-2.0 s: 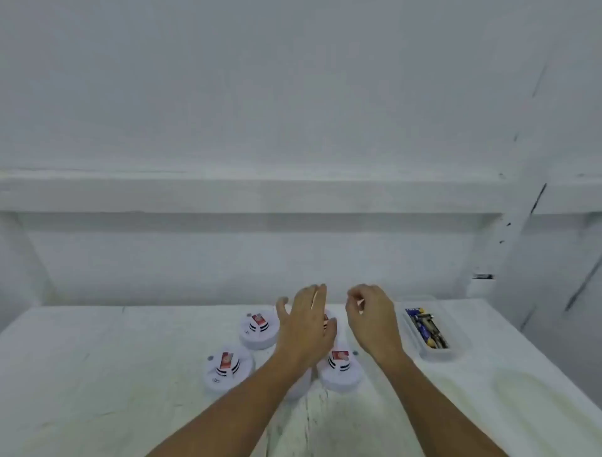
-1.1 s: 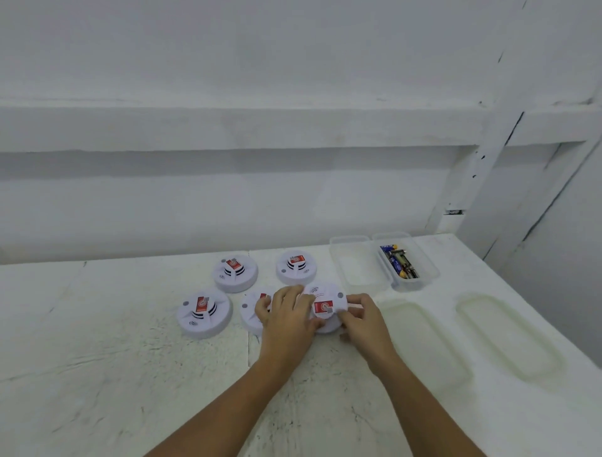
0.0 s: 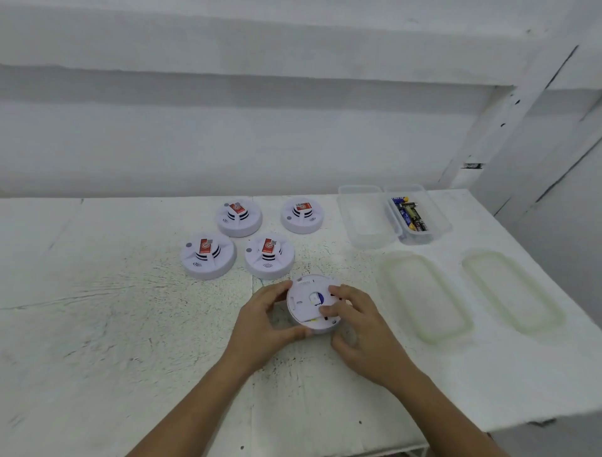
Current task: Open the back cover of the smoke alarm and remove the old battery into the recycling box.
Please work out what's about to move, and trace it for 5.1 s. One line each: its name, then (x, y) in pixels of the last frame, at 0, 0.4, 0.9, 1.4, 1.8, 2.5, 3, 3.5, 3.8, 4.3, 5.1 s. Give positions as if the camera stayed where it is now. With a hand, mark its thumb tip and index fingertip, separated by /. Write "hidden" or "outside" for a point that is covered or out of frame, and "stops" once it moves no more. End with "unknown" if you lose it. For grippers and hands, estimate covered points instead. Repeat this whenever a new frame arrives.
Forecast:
white oval back cover: (314, 301) (312, 300) (310, 297) (310, 299) (334, 263) (337, 271) (342, 271) (347, 271) stops
blue and yellow battery: hidden hidden hidden hidden (330, 296) (330, 296) (328, 296) (325, 294) (339, 259) (358, 214) (349, 212)
left hand: (316, 333)/(296, 280) (330, 341)/(303, 271) (329, 336)/(305, 274) (329, 338)/(306, 276) (330, 338)/(314, 284) (330, 338)/(306, 271) (329, 336)/(307, 272) (327, 333)/(306, 272) (329, 332)/(305, 270) stops
right hand: (333, 331)/(320, 315) (316, 315)/(317, 300) (320, 303)/(312, 286) (321, 311)/(313, 303) (332, 276)/(333, 261) (341, 273)/(343, 259) (328, 279)/(322, 282) (320, 284)/(324, 280) (336, 254)/(342, 248) (353, 209)/(361, 208) (372, 189)/(367, 194)

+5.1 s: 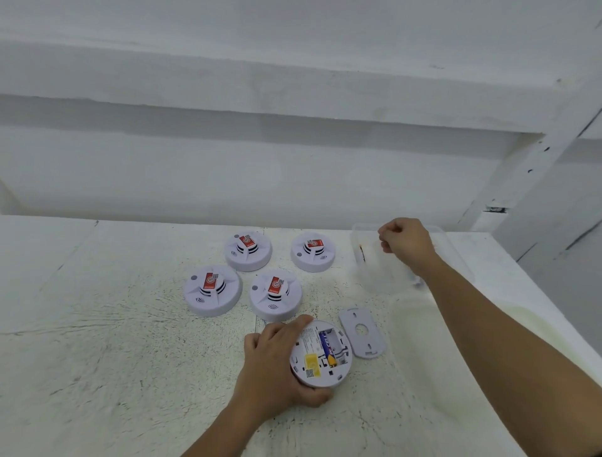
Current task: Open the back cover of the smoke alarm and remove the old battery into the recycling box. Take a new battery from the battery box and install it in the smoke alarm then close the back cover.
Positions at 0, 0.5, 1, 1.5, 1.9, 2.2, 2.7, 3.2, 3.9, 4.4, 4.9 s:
blue and yellow battery: (328, 349) (328, 349) (328, 346) (328, 346) (359, 282) (375, 243) (365, 253) stops
black and gold battery: hidden hidden hidden hidden hidden hidden hidden hidden hidden (433, 256) (414, 264)
right hand: (388, 232)/(382, 237) (333, 349)/(323, 344) (336, 363)/(337, 359) (326, 354)/(334, 354) (364, 288)/(363, 279) (378, 246)/(378, 243) (371, 249)/(377, 247) (392, 228)/(388, 231) (437, 262)/(429, 261) (441, 259)/(432, 251) (416, 271)/(412, 256)

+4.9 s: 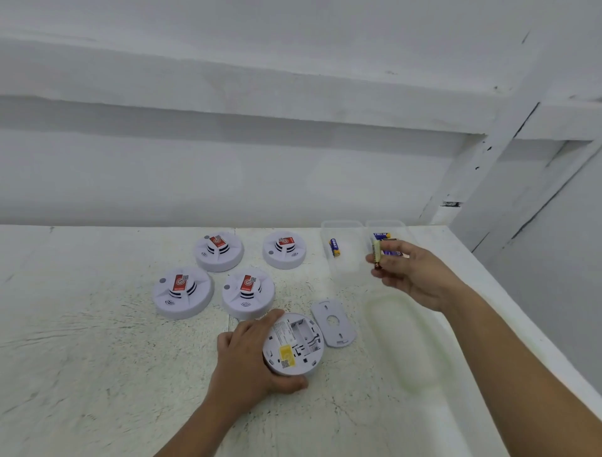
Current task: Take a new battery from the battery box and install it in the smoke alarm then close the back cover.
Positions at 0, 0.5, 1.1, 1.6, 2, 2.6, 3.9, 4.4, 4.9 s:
black and gold battery: (377, 254) (311, 330) (302, 340) stops
right hand: (380, 261)/(375, 247) (318, 337)/(309, 321) (308, 346)/(297, 335) (309, 350)/(299, 338) (309, 347)/(298, 332) (307, 349)/(294, 334) (398, 235)/(393, 241) (393, 255)/(388, 255) (375, 232)/(374, 229)

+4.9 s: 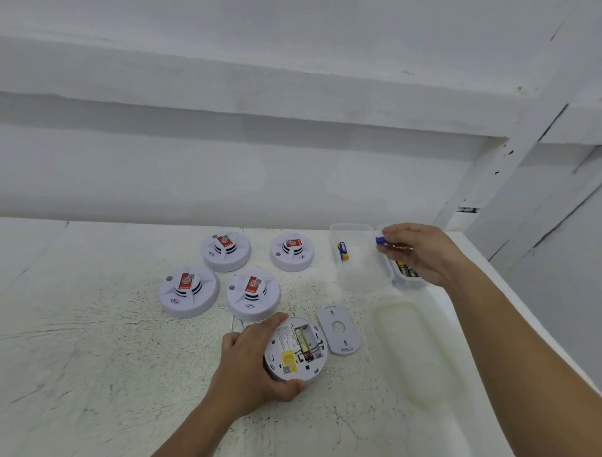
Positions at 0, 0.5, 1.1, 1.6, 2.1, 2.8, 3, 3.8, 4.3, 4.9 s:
white round smoke alarm: (295, 350) (295, 351) (294, 351) (297, 351) (296, 350) (292, 353) (287, 357) (275, 371) stops
white oval back cover: (339, 329) (339, 329) (339, 329) hidden hidden (328, 323) (330, 325) (321, 327) (281, 367) (274, 368)
blue and yellow battery: (388, 243) (303, 319) (297, 346) (298, 348) (299, 345) (292, 358) (292, 358) (292, 358) hidden hidden
left hand: (306, 387)/(288, 313) (306, 388)/(288, 315) (304, 386)/(285, 310) (305, 387)/(285, 313) (304, 383)/(283, 312) (300, 389)/(282, 315) (294, 395)/(279, 319) (284, 424)/(262, 329) (271, 423)/(258, 337) (272, 421)/(259, 342)
right hand: (385, 238)/(383, 235) (304, 315)/(307, 302) (301, 342)/(302, 328) (302, 331)/(305, 330) (302, 333)/(303, 329) (332, 320)/(334, 335) (320, 341)/(336, 340) (322, 337)/(329, 342) (287, 379)/(279, 366) (288, 374)/(276, 367)

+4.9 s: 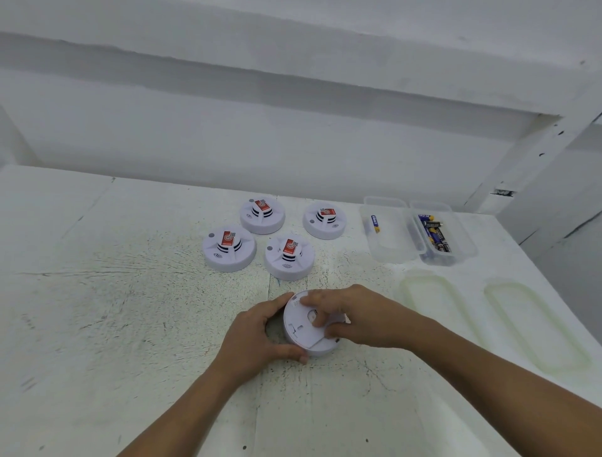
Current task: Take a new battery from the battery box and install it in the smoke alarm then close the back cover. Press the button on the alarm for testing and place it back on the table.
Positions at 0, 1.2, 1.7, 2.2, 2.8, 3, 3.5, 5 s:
white round smoke alarm: (313, 323) (313, 322) (317, 322) (311, 301) (301, 300) stops
left hand: (311, 364)/(301, 294) (312, 368)/(303, 297) (317, 352)/(303, 296) (290, 312)/(289, 292) (281, 306)/(278, 281) (282, 307)/(279, 283) (277, 308)/(279, 287) (276, 306)/(278, 286)
right hand: (326, 326)/(315, 319) (309, 331)/(303, 303) (332, 349)/(312, 312) (331, 295)/(319, 284) (322, 297)/(310, 283) stops

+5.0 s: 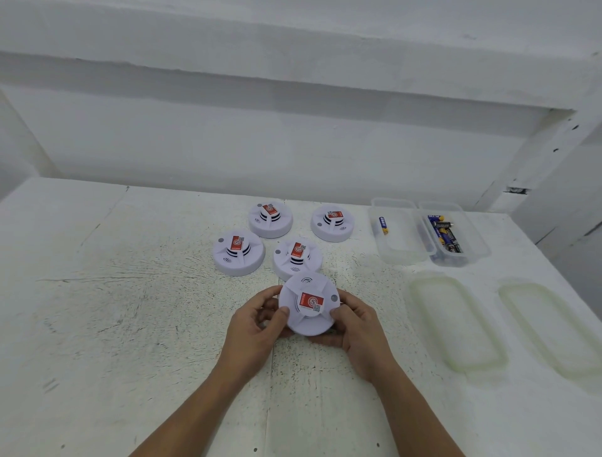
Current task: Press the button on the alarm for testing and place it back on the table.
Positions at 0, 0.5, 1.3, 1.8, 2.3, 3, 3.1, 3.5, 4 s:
white round smoke alarm: (309, 302) (309, 303) (310, 303) (309, 303) (309, 303) (358, 272) (363, 267) (361, 261) (361, 261)
left hand: (285, 309)/(286, 289) (285, 309)/(286, 290) (285, 310)/(287, 290) (285, 310)/(287, 290) (287, 309)/(287, 289) (349, 282)/(342, 261) (352, 281)/(352, 261) (354, 270)/(351, 250) (351, 280)/(351, 250)
right hand: (329, 303)/(317, 289) (329, 304)/(317, 289) (328, 305)/(316, 289) (328, 304)/(317, 289) (328, 303)/(316, 289) (376, 272)/(375, 259) (380, 269)/(380, 257) (380, 262)/(377, 259) (376, 268)/(386, 260)

